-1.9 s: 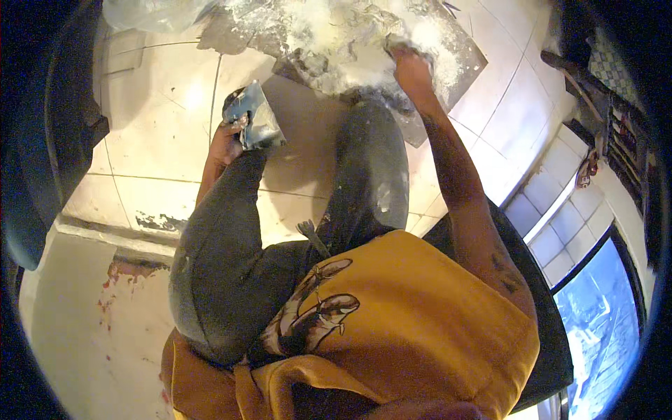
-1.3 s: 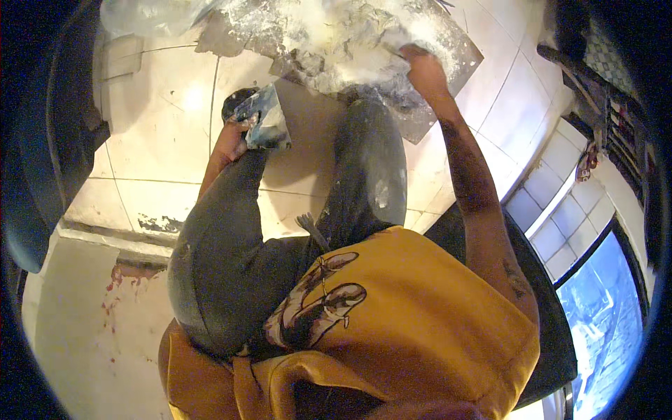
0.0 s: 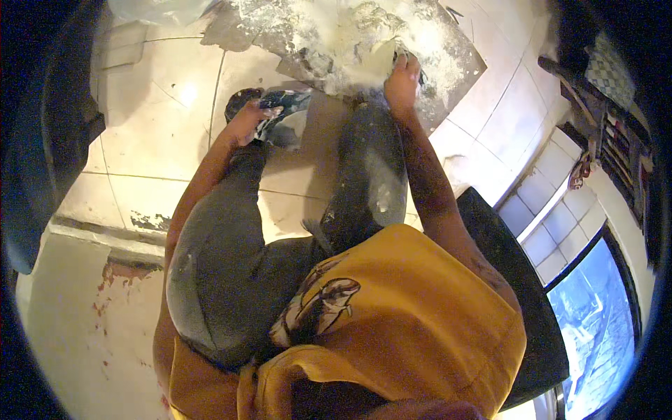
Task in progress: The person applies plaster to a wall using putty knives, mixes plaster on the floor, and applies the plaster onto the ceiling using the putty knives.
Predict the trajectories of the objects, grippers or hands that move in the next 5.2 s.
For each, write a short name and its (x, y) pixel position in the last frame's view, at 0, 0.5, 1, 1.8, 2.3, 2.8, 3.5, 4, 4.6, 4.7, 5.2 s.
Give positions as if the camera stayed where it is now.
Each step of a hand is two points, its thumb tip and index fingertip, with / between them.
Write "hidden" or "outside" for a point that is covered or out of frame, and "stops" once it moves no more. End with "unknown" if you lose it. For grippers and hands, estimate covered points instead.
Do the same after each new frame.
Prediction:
blue steel putty knife: (285, 115) (284, 108) (283, 104) (318, 38) (309, 23) (293, 21) (287, 10) (273, 13) (269, 16) (269, 14) (275, 9)
plaster-coated metal putty knife: (400, 58) (385, 67) (432, 62) (381, 61) (407, 43) (438, 41) (393, 34) (317, 66) (310, 74) (349, 35) (310, 58)
left hand: (276, 120)/(282, 110) (279, 106)/(285, 102) (270, 104)/(277, 96) (297, 41)/(305, 21) (281, 23)/(285, 10) (260, 27)/outside (258, 7)/outside (251, 12)/outside (253, 5)/outside (247, 4)/outside (247, 21)/(251, 2)
right hand: (398, 72)/(403, 54) (392, 81)/(385, 64) (438, 73)/(437, 53) (379, 79)/(369, 48) (389, 79)/(427, 46) (438, 64)/(448, 41) (396, 53)/(393, 23) (349, 79)/(323, 57) (350, 64)/(321, 50) (373, 39)/(349, 27) (354, 55)/(323, 48)

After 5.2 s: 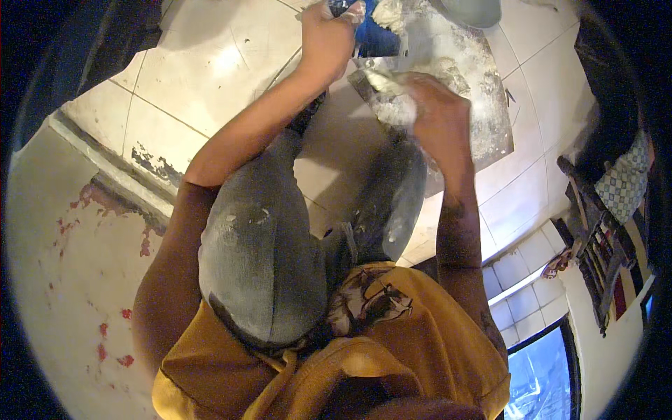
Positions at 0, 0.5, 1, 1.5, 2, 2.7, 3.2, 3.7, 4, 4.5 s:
blue steel putty knife: (375, 25) (371, 24) (408, 53) (387, 45) (374, 41) (387, 38) (388, 46) (382, 36) (379, 31) (391, 38)
plaster-coated metal putty knife: (386, 84) (380, 85) (472, 94) (458, 83) (455, 98) (460, 71) (436, 77) (443, 73) (446, 80) (412, 98)
left hand: (346, 22)/(358, 7) (355, 15)/(364, 9) (385, 34)/(398, 21) (391, 21)/(392, 0) (377, 16)/outside (379, 28)/outside (372, 25)/(382, 18) (356, 26)/outside (356, 22)/outside (359, 21)/outside
right hand: (423, 100)/(403, 82) (415, 102)/(399, 77) (470, 110)/(480, 94) (462, 93)/(483, 82) (450, 112)/(455, 93) (449, 98)/(476, 65) (431, 99)/(429, 67) (417, 102)/(457, 73) (424, 106)/(462, 79) (404, 105)/(432, 65)

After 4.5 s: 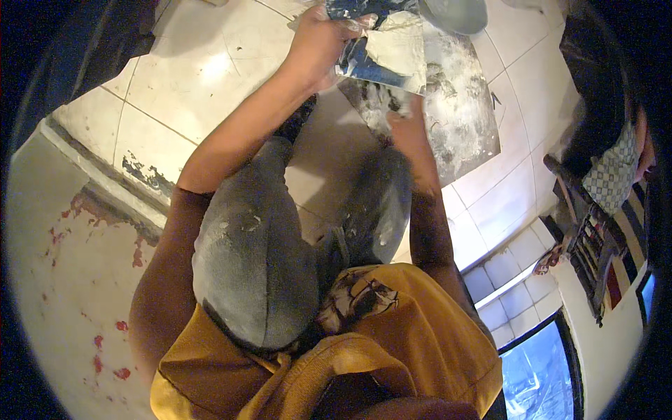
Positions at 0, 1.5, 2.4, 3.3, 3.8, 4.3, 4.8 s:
blue steel putty knife: (380, 44) (371, 38) (395, 62) (367, 65) (344, 54) (327, 34) (376, 36)
plaster-coated metal putty knife: (400, 102) (379, 94) (449, 97) (401, 63) (369, 74) (346, 113) (454, 56)
left hand: (348, 28)/(358, 4) (349, 27)/(357, 9) (374, 43)/(386, 35) (367, 38)/(371, 36) (331, 40)/(325, 39) (332, 4)/(336, 7) (348, 20)/outside
right hand: (392, 109)/(419, 69) (401, 114)/(382, 79) (448, 117)/(459, 72) (418, 81)/(405, 46) (378, 92)/(369, 60) (367, 123)/(354, 83) (441, 78)/(477, 58)

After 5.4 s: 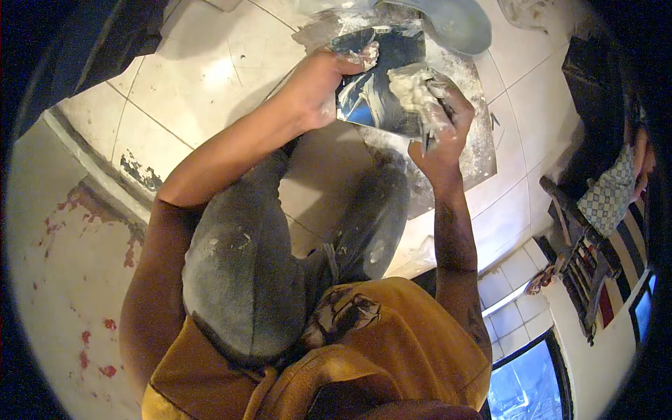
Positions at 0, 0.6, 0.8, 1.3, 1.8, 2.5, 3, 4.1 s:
blue steel putty knife: (378, 80) (367, 51) (368, 47) hidden hidden hidden hidden hidden
plaster-coated metal putty knife: (428, 107) (451, 94) (416, 80) (639, 176) outside hidden hidden hidden
left hand: (364, 61)/(382, 54) (350, 30)/(361, 14) (351, 26)/(358, 12) unknown
right hand: (424, 122)/(421, 93) (429, 117)/(484, 97) (405, 109)/(439, 76) unknown

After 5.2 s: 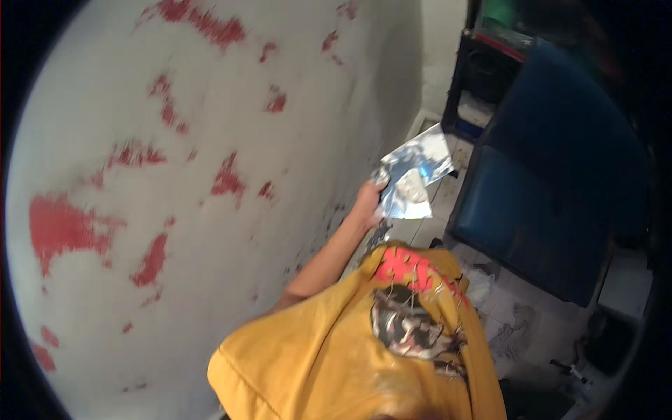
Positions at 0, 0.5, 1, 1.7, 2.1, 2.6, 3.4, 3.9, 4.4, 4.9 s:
blue steel putty knife: (404, 193) (417, 197) (422, 189) (433, 201) (434, 203) (425, 212) (416, 207) (412, 199) (419, 191) (419, 173)
plaster-coated metal putty knife: (425, 153) (439, 159) (444, 154) (450, 171) (453, 174) (446, 177) (414, 178) (433, 168) (441, 156) (433, 143)
left hand: (404, 179)/(412, 175) (401, 187)/(411, 182) (411, 182)/(422, 174) (417, 193)/(425, 189) (418, 197)/(427, 193) (410, 202)/(419, 199) (401, 194)/(410, 190) (402, 190)/(410, 184) (401, 175)/(408, 171) (401, 164)/(409, 159)

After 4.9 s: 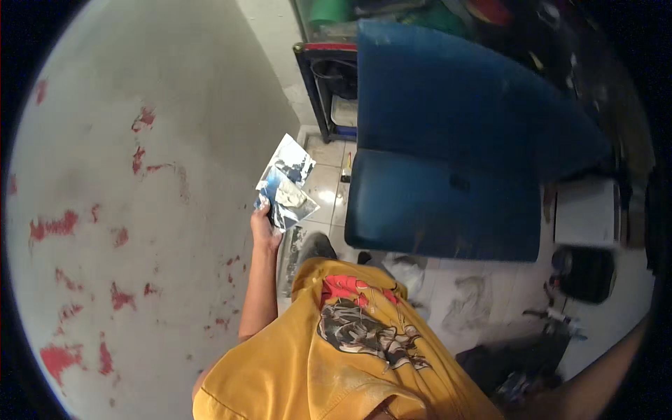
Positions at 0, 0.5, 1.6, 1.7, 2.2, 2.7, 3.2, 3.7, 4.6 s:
blue steel putty knife: (287, 199) (352, 159) (367, 123) (357, 134) (293, 98) (273, 20) (181, 84) (54, 95) (50, 134)
plaster-coated metal putty knife: (291, 160) (361, 110) (321, 64) (305, 73) (246, 42) outside outside outside (230, 50)
left hand: (263, 198)/(271, 188) (328, 142)/(337, 133) (328, 140)/(324, 120) (317, 152)/(310, 132) (245, 127)/(244, 104) (221, 41)/(222, 30) (155, 103)/(154, 91) unknown
right hand: (591, 299)/(619, 279) (598, 128)/(596, 114) (493, 106)/(466, 104) (445, 105)/(415, 94) outside/(266, 16) outside outside outside (241, 42)/(231, 47)

